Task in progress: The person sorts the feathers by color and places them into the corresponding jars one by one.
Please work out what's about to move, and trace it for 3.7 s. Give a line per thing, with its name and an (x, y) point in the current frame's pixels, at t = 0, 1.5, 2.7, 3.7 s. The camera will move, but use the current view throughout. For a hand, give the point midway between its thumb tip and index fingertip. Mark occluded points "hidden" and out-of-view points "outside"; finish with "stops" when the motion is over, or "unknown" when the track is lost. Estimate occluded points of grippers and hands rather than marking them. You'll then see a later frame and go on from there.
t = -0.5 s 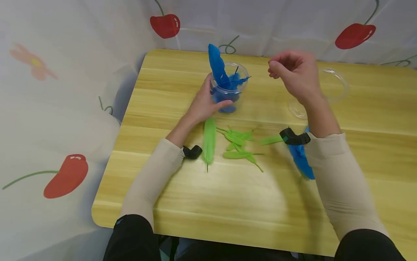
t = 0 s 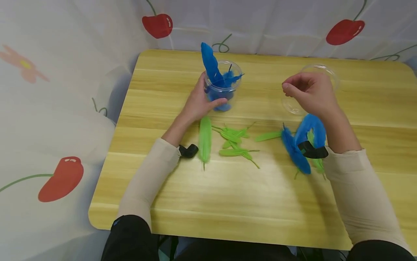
blue feather: (295, 151) (296, 152) (297, 132) (284, 71)
right hand: (285, 87) (286, 127) (294, 108) (308, 52)

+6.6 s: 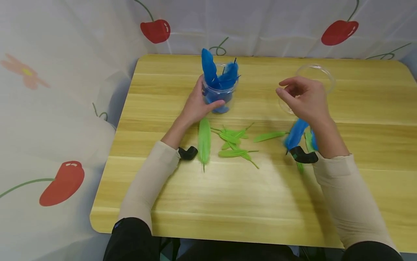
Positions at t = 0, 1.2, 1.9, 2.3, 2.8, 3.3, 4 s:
blue feather: (295, 135) (295, 135) (304, 129) (312, 122) (306, 131) (287, 106) (262, 75)
right hand: (280, 88) (294, 139) (290, 155) (290, 148) (292, 134) (294, 107) (285, 69)

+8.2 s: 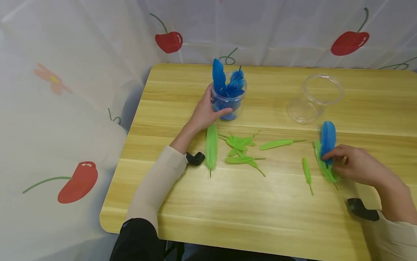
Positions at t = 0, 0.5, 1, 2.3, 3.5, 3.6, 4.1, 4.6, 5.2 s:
blue feather: (328, 141) (340, 145) (343, 145) (313, 117) (253, 87) (251, 88) (240, 93) (231, 95) (227, 97)
right hand: (331, 164) (328, 165) (332, 157) (329, 116) (274, 89) (271, 89) (254, 94) (243, 97) (234, 98)

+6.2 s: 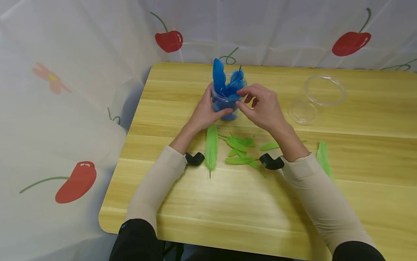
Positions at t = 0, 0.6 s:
right hand: (239, 99) (252, 98)

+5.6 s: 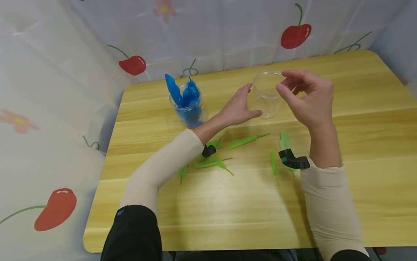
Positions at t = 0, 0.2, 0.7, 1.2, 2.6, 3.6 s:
left hand: (259, 97) (260, 93) (264, 90) stops
right hand: (283, 79) (284, 79) (279, 82) (277, 82) (229, 148) (233, 158)

